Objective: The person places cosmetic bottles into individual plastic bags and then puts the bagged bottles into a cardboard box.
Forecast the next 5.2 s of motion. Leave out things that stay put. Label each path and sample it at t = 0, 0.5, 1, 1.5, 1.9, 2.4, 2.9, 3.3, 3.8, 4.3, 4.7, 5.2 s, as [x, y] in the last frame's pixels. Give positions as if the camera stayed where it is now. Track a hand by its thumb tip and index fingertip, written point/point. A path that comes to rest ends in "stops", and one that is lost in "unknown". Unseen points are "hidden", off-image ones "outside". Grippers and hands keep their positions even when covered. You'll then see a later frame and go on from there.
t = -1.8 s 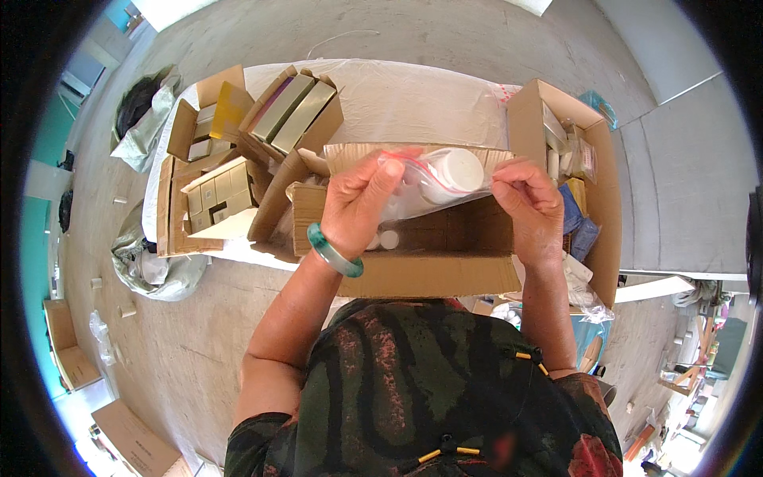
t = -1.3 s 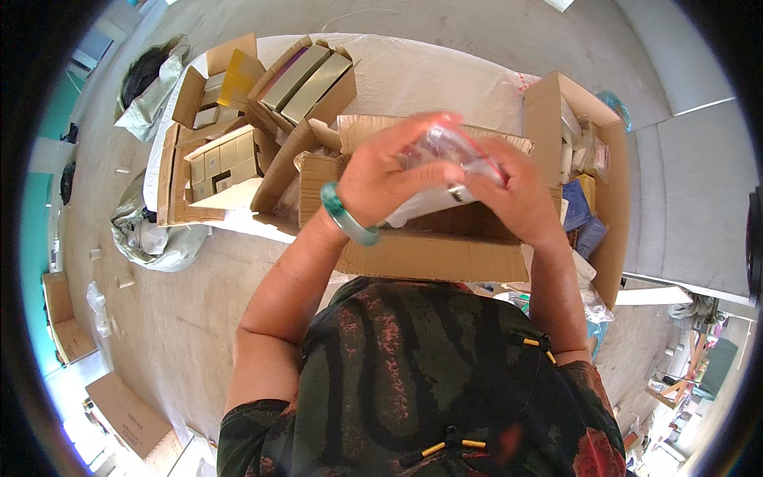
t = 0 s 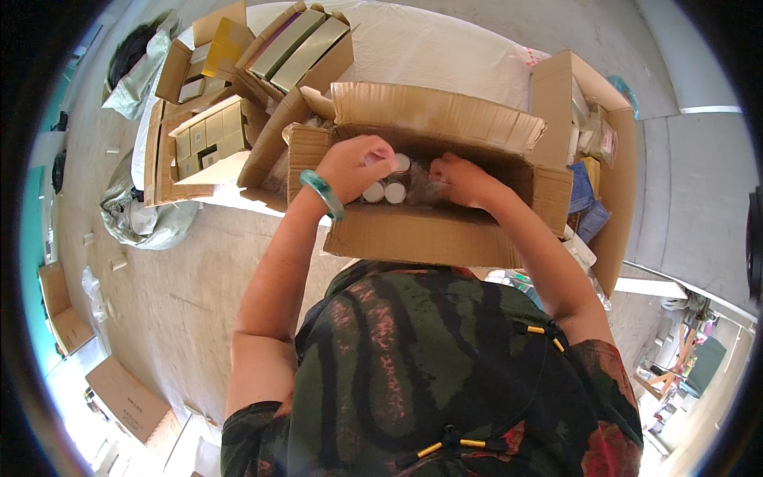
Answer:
white cosmetic bottle in a clear zip bag: [429, 182] [419, 197] [412, 200] [406, 204] stops
white cosmetic bottle with gold band: [581, 252] [581, 252] [581, 252] [581, 252] [581, 252] [581, 252] [581, 252] [581, 252] [581, 252] [579, 243] [595, 212] [611, 218]
left hand: [392, 165]/[389, 161] [404, 192]/[412, 181] [413, 210]/[430, 202] [390, 210]/[403, 200] [399, 203]/[406, 191] [396, 201]/[398, 193] [402, 199]/[401, 189] [401, 198]/[403, 187] [399, 199]/[399, 187] [398, 197]/[399, 186] [406, 198]/[403, 187] [404, 201]/[402, 189]
right hand: [443, 192]/[436, 177] [421, 213]/[409, 198] [417, 214]/[419, 200] [558, 189]/[549, 169] [618, 238]/[615, 231] [558, 205]/[559, 201] [521, 216]/[535, 198] [538, 219]/[538, 210] [567, 232]/[568, 226] [556, 242]/[558, 228] [574, 219]/[585, 205] [592, 203]/[597, 197]

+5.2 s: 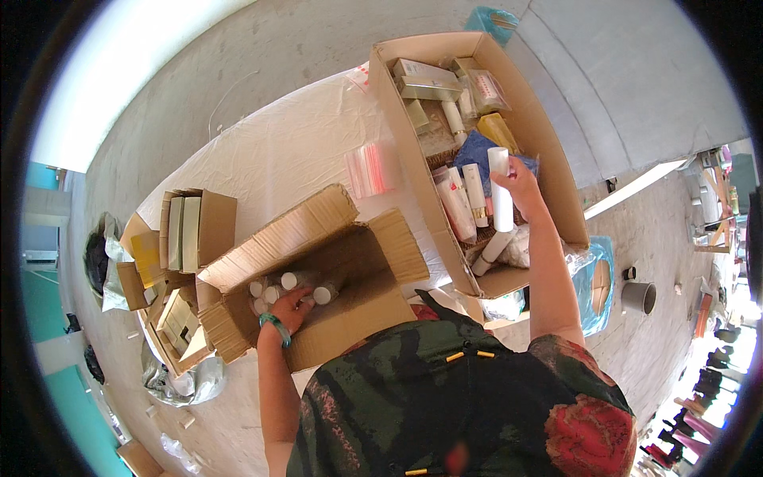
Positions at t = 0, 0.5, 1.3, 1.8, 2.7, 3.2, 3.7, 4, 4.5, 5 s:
white cosmetic bottle with gold band: [501, 190] [466, 221] [314, 274] [310, 277] [324, 263] [333, 247] [273, 295] [239, 350] [240, 373] [224, 337]
clear zip bag with red seal: hidden hidden [431, 146] [431, 146] [432, 145] [458, 101] [349, 197] [316, 209] [308, 217] [334, 234]
left hand: [313, 303]/[311, 290] [327, 294]/[335, 263] [282, 312]/[337, 275] [287, 315]/[337, 280] [300, 299]/[346, 269] [349, 295]/[348, 259] [356, 278]/[355, 218] [335, 305]/[341, 218] [341, 320]/[348, 237] [315, 277]/[310, 226]
right hand: [493, 173]/[499, 161] [457, 199]/[441, 166] [447, 144]/[450, 137] [435, 153]/[448, 153] [444, 140]/[445, 137] [504, 115]/[504, 107] [424, 206]/[410, 199] [382, 257]/[383, 236] [383, 240]/[386, 238] [396, 220]/[389, 203]

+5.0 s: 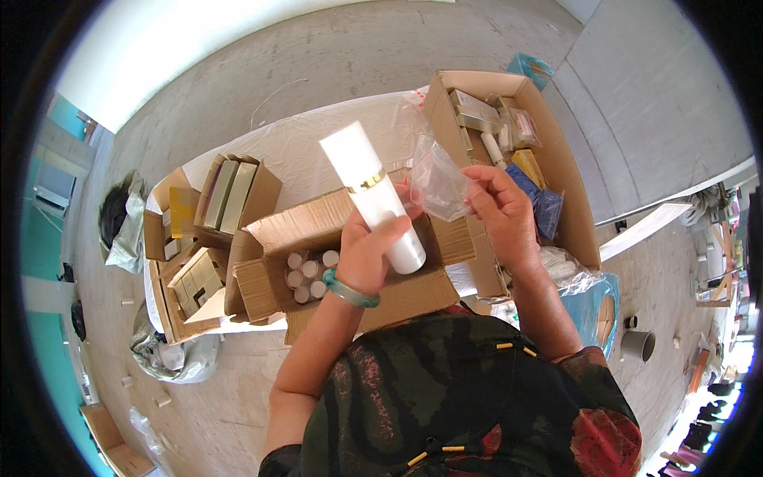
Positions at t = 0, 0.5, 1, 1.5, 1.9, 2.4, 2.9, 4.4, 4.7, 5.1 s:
white cosmetic bottle with gold band: [374, 198] [354, 182] [383, 186] [443, 167] [551, 181] [577, 184] [556, 199] [471, 198] [450, 214] [438, 218]
clear zip bag with red seal: [438, 179] [424, 175] [445, 185] [475, 155] [487, 187] [500, 199] [519, 190] [457, 172] [438, 190] [425, 194]
left hand: [404, 219]/[401, 183] [372, 201]/[379, 153] [418, 212]/[418, 168] [483, 213]/[473, 174] [475, 181]/[482, 131] [499, 183]/[495, 180] [516, 175]/[512, 178] [408, 228]/[418, 203] [385, 213]/[398, 210] [372, 218]/[384, 211]
right hand: [471, 190]/[467, 177] [444, 198]/[440, 190] [467, 201]/[462, 198] [476, 219]/[488, 175] [491, 229]/[493, 182] [532, 219]/[529, 169] [568, 217]/[566, 178] [508, 172]/[513, 135] [500, 187]/[495, 166] [492, 185]/[488, 185]

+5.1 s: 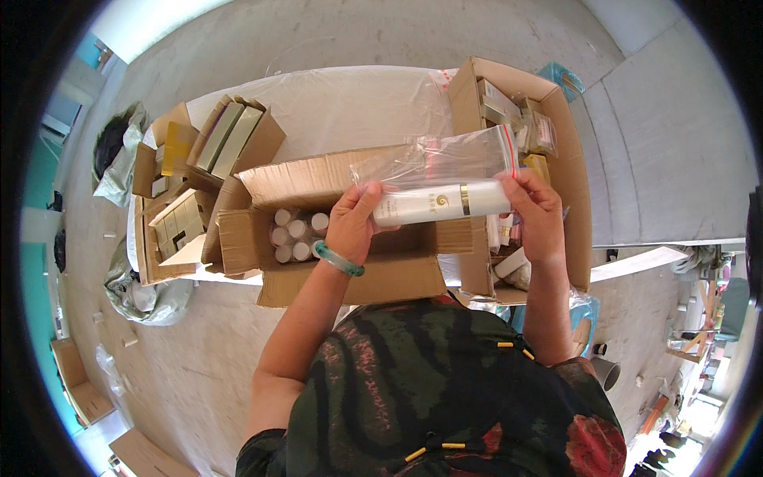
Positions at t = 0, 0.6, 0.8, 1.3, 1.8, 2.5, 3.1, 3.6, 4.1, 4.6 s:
white cosmetic bottle with gold band: [444, 203] [423, 208] [397, 206] [360, 221] [327, 225] [339, 225] [339, 214] [351, 218] [349, 230] [345, 229]
clear zip bag with red seal: [438, 175] [415, 183] [391, 186] [352, 208] [323, 223] [335, 220] [335, 211] [349, 221] [347, 232] [345, 231]
left hand: [373, 188]/[387, 183] [373, 215]/[378, 202] [336, 214]/[346, 206] [305, 230]/[314, 215] [280, 240]/[286, 217] [285, 233]/[290, 214] [277, 222]/[285, 214] [265, 230]/[273, 225] [313, 228]/[314, 218] [332, 225]/[336, 208]
right hand: [508, 183]/[503, 182] [475, 185]/[467, 177] [454, 176]/[445, 173] [423, 197]/[412, 193] [385, 232]/[386, 209] [390, 224]/[396, 195] [368, 216]/[377, 180] [360, 221]/[351, 203] [352, 235]/[342, 221] [357, 231]/[348, 215]

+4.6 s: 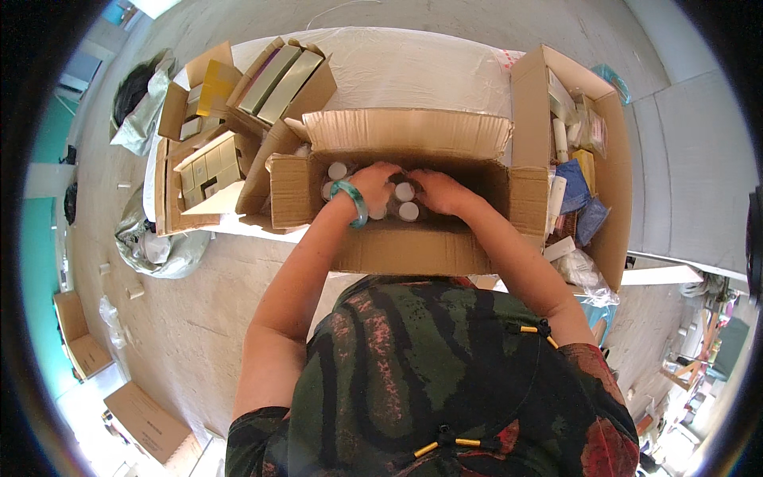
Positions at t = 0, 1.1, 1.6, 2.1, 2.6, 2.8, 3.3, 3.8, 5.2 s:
clear zip bag with red seal: hidden [542, 148] [542, 148] [542, 148] [542, 148] [529, 148] [546, 146] [593, 145] [525, 173]
left hand: [393, 186]/[398, 169] [386, 207]/[396, 188] [393, 199]/[390, 177] [384, 204]/[377, 192] [374, 206]/[368, 198] [367, 209]/[363, 203] [365, 209]/[365, 197] [373, 194]/[372, 188] [454, 159]/[450, 161]
right hand: [417, 196]/[408, 177] [400, 196]/[392, 184] [559, 184]/[553, 166] [580, 194]/[577, 188] [550, 158]/[550, 153] [537, 155]/[538, 149] [561, 152]/[563, 152] [602, 170]/[599, 162] [555, 183]/[575, 150]

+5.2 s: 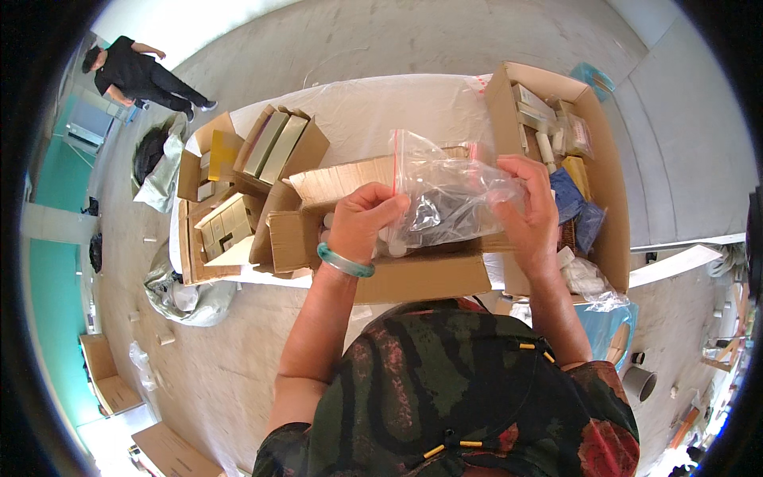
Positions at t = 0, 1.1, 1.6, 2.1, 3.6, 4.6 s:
clear zip bag with red seal: [453, 197] [467, 197] [485, 194] [507, 200] [479, 196] [460, 180]
white cosmetic bottle with gold band: [564, 256] [564, 256] hidden hidden [541, 263] [597, 198]
left hand: [401, 198]/[399, 200] [441, 205]/[438, 211] [457, 198]/[455, 189] [500, 215]/[493, 186] [423, 199]/[430, 191] [415, 190]/[424, 188]
right hand: [496, 198]/[507, 161] [493, 188]/[491, 191] [473, 242]/[474, 216] [481, 233]/[474, 220] [544, 260]/[554, 240] [611, 191]/[585, 183]

